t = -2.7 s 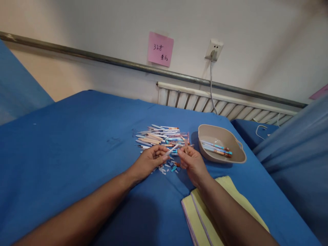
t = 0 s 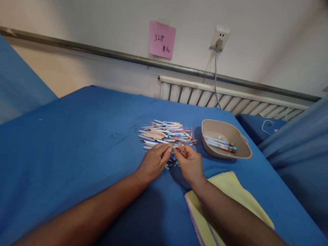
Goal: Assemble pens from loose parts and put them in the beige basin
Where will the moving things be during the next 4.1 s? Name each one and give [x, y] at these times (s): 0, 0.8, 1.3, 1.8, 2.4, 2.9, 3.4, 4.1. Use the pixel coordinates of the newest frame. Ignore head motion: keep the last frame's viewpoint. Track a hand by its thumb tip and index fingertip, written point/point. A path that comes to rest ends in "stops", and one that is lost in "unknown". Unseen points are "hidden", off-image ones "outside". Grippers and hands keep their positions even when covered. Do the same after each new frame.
peach pen barrel: [181, 146] [189, 143] [186, 145] [185, 146] [184, 146] [188, 137] [188, 136] [184, 147]
left hand: [172, 151]/[176, 147] [173, 152]/[178, 147] [171, 148]/[176, 148] [173, 150]/[177, 147] [171, 148]/[173, 151] [168, 147]/[167, 150] [168, 150]/[169, 151] [168, 150]/[170, 150]
right hand: [174, 150]/[176, 155] [176, 151]/[178, 151] [175, 151]/[180, 153] [176, 152]/[180, 153] [176, 148]/[176, 153] [192, 137]/[194, 144] [194, 136]/[194, 143] [180, 152]/[181, 147]

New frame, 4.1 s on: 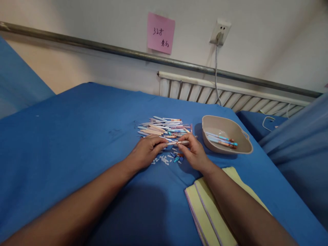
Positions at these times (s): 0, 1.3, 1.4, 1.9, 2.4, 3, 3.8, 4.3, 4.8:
white pen: [174, 143] [174, 147] [174, 148] [174, 149] [172, 147] [168, 143] [169, 142] [170, 137] [171, 141]
peach pen barrel: [183, 142] [182, 146] [182, 146] [181, 148] [179, 147] [178, 145] [177, 146] [180, 140] [180, 144]
left hand: [167, 145]/[170, 145] [168, 149]/[172, 150] [168, 149]/[172, 150] [169, 149]/[169, 150] [169, 150]/[172, 152] [168, 146]/[165, 143] [165, 143]/[163, 136] [160, 135]/[157, 135] [164, 138]/[160, 139]
right hand: [179, 147]/[180, 142] [177, 148]/[178, 149] [177, 149]/[178, 149] [178, 146]/[180, 149] [177, 147]/[180, 151] [178, 146]/[180, 147] [179, 143]/[178, 151] [183, 140]/[181, 139] [176, 146]/[174, 144]

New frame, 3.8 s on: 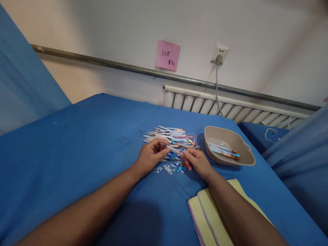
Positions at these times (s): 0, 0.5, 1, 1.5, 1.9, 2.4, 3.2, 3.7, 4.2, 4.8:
white pen: [175, 150] [176, 146] [177, 150] [220, 133] [215, 140] [217, 142] [220, 147] stops
left hand: [171, 151]/[169, 145] [167, 144]/[163, 144] [170, 147]/[166, 147] [176, 154]/[174, 151] [173, 152]/[171, 150] [157, 137]/[156, 136] [148, 142]/[148, 142] [145, 142]/[144, 141] [144, 144]/[145, 143] [147, 146]/[148, 145]
right hand: [184, 152]/[183, 160] [188, 150]/[186, 148] [181, 154]/[179, 153] [220, 138]/[219, 138] [219, 142]/[219, 143] [211, 131]/[207, 129] [174, 155]/[172, 155] [174, 154]/[171, 152] stops

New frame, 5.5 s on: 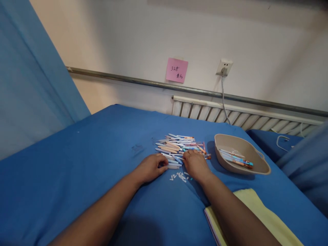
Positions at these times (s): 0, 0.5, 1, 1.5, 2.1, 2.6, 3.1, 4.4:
translucent gray pen barrel: [173, 167] [173, 167] [174, 170] [168, 156] [162, 151] [162, 150] [169, 157] [154, 143]
white pen refill: hidden [179, 156] [184, 151] [183, 159] [181, 158] [180, 157] [180, 158] [173, 170]
left hand: [167, 168]/[168, 167] [167, 171]/[169, 167] [169, 172]/[170, 170] [168, 159]/[169, 156] [167, 154]/[167, 153] [166, 153]/[165, 152] [171, 157]/[168, 158] [154, 145]/[151, 146]
right hand: [184, 159]/[184, 159] [185, 160]/[182, 158] [186, 153]/[184, 154] [187, 157]/[187, 161] [187, 158]/[187, 160] [186, 158]/[186, 161] [185, 156]/[183, 158] [179, 168]/[178, 169]

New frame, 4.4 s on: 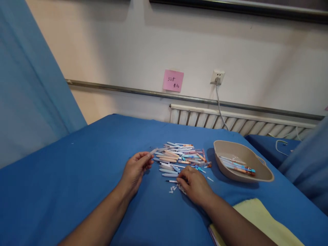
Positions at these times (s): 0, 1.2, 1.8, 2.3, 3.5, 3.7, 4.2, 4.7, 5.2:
translucent gray pen barrel: [152, 152] [141, 153] hidden hidden [153, 160] [149, 153] [156, 161] [166, 165] [166, 168]
white pen refill: [173, 181] [172, 167] [169, 166] [170, 168] [164, 170] [164, 166] [179, 161] [183, 170] [182, 171]
left hand: [152, 154]/[149, 155] [151, 154]/[145, 162] [154, 167]/[154, 172] [157, 169]/[157, 175] [157, 165]/[160, 161] [153, 159]/[154, 154] [160, 158]/[162, 164] [170, 167]/[171, 165] [173, 172]/[172, 168]
right hand: [179, 179]/[179, 180] [178, 172]/[178, 174] [176, 171]/[175, 174] [177, 171]/[175, 173] [168, 170]/[167, 171] [168, 168]/[167, 170] [183, 166]/[182, 169] [189, 173]/[188, 176] [188, 174]/[187, 177]

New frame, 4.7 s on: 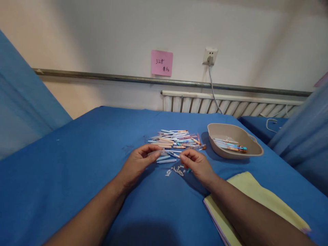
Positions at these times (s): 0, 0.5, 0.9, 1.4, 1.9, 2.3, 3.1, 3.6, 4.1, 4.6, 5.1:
translucent gray pen barrel: [157, 152] [157, 154] [159, 156] [158, 158] [164, 162] [170, 168] [161, 158] [160, 157] [157, 157] [163, 159] [158, 157]
white pen refill: [175, 154] [174, 156] [177, 157] [178, 156] [175, 161] [182, 165] [175, 160] [176, 159] [174, 161] [173, 163] [174, 164]
left hand: [162, 153]/[162, 151] [164, 158]/[164, 153] [164, 160]/[167, 156] [165, 160]/[166, 157] [168, 164]/[168, 163] [175, 170]/[174, 171] [166, 162]/[167, 158] [165, 160]/[166, 157] [165, 160]/[161, 158] [173, 165]/[168, 161] [168, 162]/[164, 160]
right hand: [181, 156]/[181, 160] [180, 157]/[180, 161] [183, 157]/[182, 159] [184, 158]/[182, 159] [183, 161]/[180, 162] [178, 167]/[174, 157] [181, 163]/[179, 163] [182, 162]/[181, 162] [180, 163]/[179, 164] [174, 164]/[177, 166] [179, 166]/[184, 167]

